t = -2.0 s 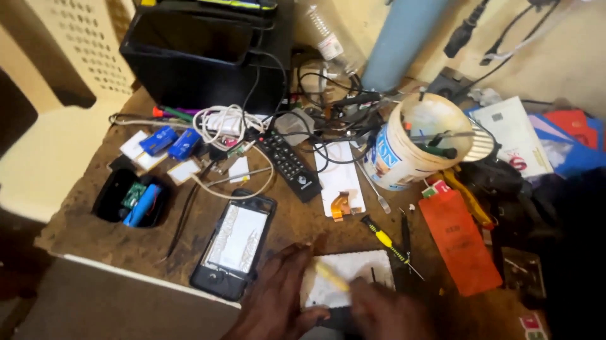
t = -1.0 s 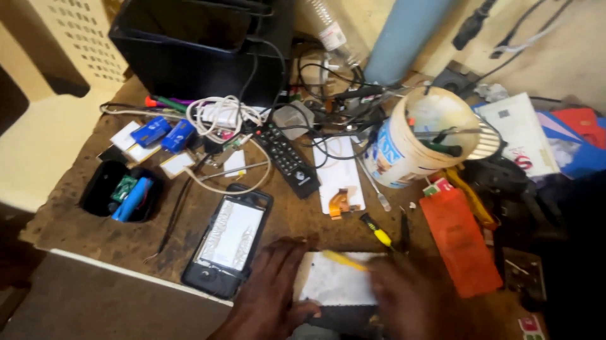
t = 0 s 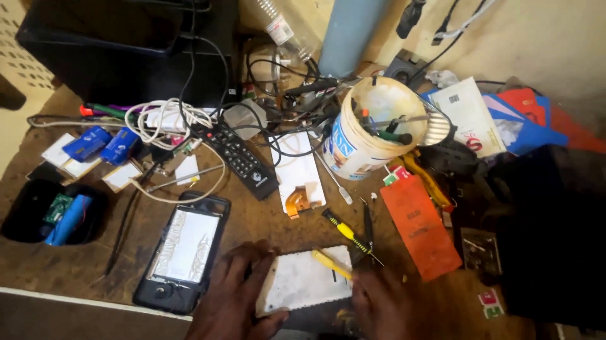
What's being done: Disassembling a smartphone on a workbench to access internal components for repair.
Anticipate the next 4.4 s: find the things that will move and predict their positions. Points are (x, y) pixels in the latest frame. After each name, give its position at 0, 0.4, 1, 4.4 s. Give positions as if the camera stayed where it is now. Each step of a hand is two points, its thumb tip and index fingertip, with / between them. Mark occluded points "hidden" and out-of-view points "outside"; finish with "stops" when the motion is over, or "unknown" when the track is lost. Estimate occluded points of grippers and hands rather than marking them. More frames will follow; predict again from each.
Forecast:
yellow toothbrush: (343, 271) (385, 279) (369, 296) (364, 317)
left hand: (287, 314)/(274, 253) (286, 317)/(274, 253) (311, 308)/(297, 258) (278, 323)/(282, 260)
right hand: (367, 291)/(359, 276) (392, 301)/(386, 302) (370, 302)/(372, 315) outside/(368, 324)

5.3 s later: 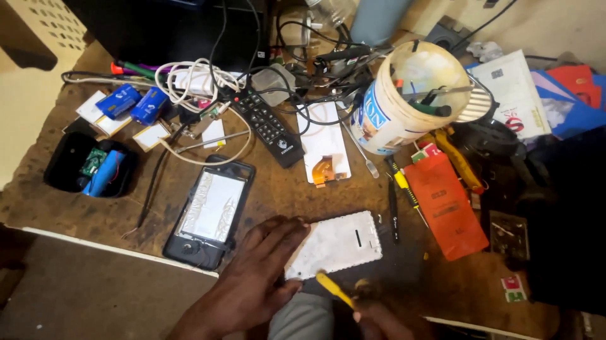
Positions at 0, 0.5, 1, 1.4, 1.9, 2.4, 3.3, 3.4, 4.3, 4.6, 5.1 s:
yellow toothbrush: (343, 297) (361, 291) (314, 301) (317, 301) (320, 289) (330, 258) (327, 260) (334, 257) (320, 259) (328, 256) (347, 246)
left hand: (299, 282)/(307, 228) (304, 290)/(304, 227) (288, 289)/(297, 222) (293, 290)/(291, 213) (291, 294)/(290, 210) (292, 293)/(288, 209) (294, 294)/(296, 216) (295, 296)/(293, 211) (297, 292)/(292, 206) (297, 292)/(296, 207) (296, 290)/(305, 258)
right hand: (366, 312)/(358, 304) (381, 305)/(373, 291) (336, 322)/(325, 310) (336, 317)/(325, 307) (339, 302)/(331, 290) (338, 285)/(334, 269) (345, 277)/(341, 269) (349, 274)/(345, 267) (331, 274)/(330, 264) (339, 272)/(339, 262) (356, 266)/(358, 256)

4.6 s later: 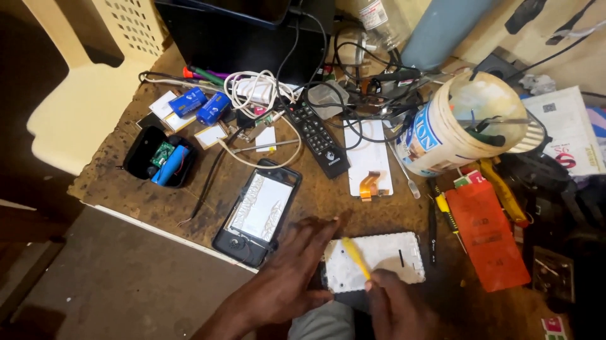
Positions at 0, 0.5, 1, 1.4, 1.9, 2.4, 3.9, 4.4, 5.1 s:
yellow toothbrush: (363, 267) (381, 259) (358, 265) (367, 259) (363, 260) (400, 264) (424, 272) (430, 261) (405, 267)
left hand: (333, 298)/(342, 215) (333, 295)/(346, 265) (329, 294)/(344, 285) stops
right hand: (373, 284)/(373, 274) (389, 280)/(390, 271) (366, 285)/(364, 273) (373, 283)/(373, 268) (369, 283)/(370, 265) (404, 282)/(399, 278) (424, 288)/(420, 281) (436, 280)/(434, 274) (420, 283)/(416, 280)

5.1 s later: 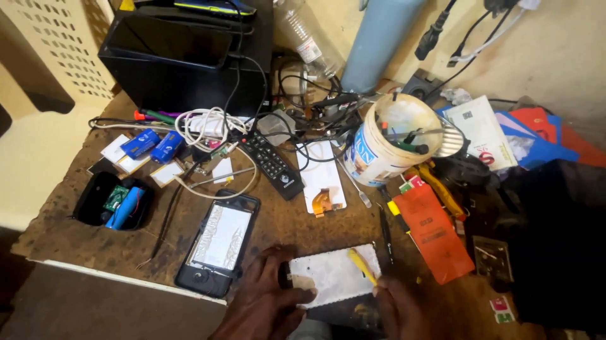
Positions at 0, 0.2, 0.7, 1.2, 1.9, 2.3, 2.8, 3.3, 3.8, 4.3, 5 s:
yellow toothbrush: (369, 275) (385, 268) (381, 265) (369, 269) (391, 265) (383, 260) (383, 264) (402, 273) (433, 289) stops
left hand: (303, 312)/(313, 298) (302, 314)/(313, 299) (301, 315)/(312, 301) (300, 320)/(312, 300) (302, 318)/(314, 300) (302, 318)/(314, 299) (303, 317)/(312, 299) (303, 316)/(310, 302) (305, 301)/(301, 268) (279, 268)/(287, 270) (273, 264)/(282, 249)
right hand: (384, 288)/(382, 286) (394, 283)/(393, 279) (384, 280)/(381, 280) (380, 282)/(378, 277) (399, 284)/(396, 279) (393, 278)/(392, 268) (398, 282)/(395, 271) (411, 271)/(406, 255) (386, 246)/(376, 245) (385, 266)/(379, 270) (393, 263)/(382, 253)

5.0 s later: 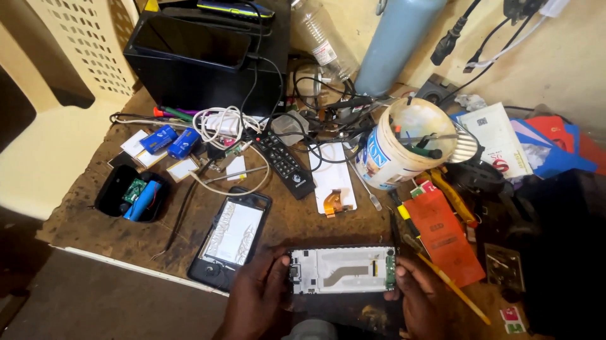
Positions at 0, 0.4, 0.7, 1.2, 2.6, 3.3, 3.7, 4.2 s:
left hand: (283, 261)/(292, 248) (284, 263)/(291, 254) (283, 261)/(291, 254) (284, 262)/(291, 257) (287, 264)/(295, 259) (288, 263)/(296, 255) (288, 263)/(294, 244) (282, 263)/(298, 237)
right hand: (402, 267)/(391, 257) (405, 268)/(394, 256) (402, 272)/(394, 258) (403, 271)/(393, 255) (399, 282)/(400, 270) (401, 283)/(404, 265) (400, 283)/(402, 267) (394, 271)/(392, 262)

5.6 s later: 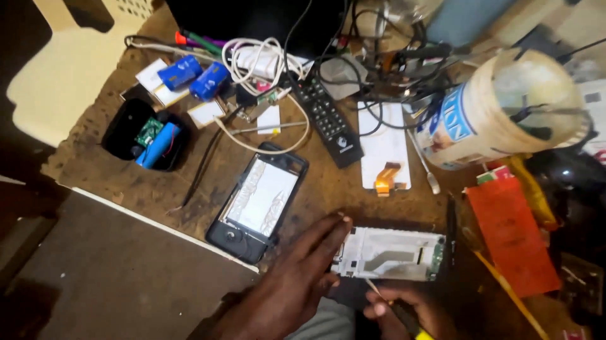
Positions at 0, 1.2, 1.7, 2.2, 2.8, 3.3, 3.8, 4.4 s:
left hand: (335, 276)/(350, 224) (340, 269)/(347, 211) stops
right hand: (377, 309)/(376, 302) (368, 288)/(369, 287) stops

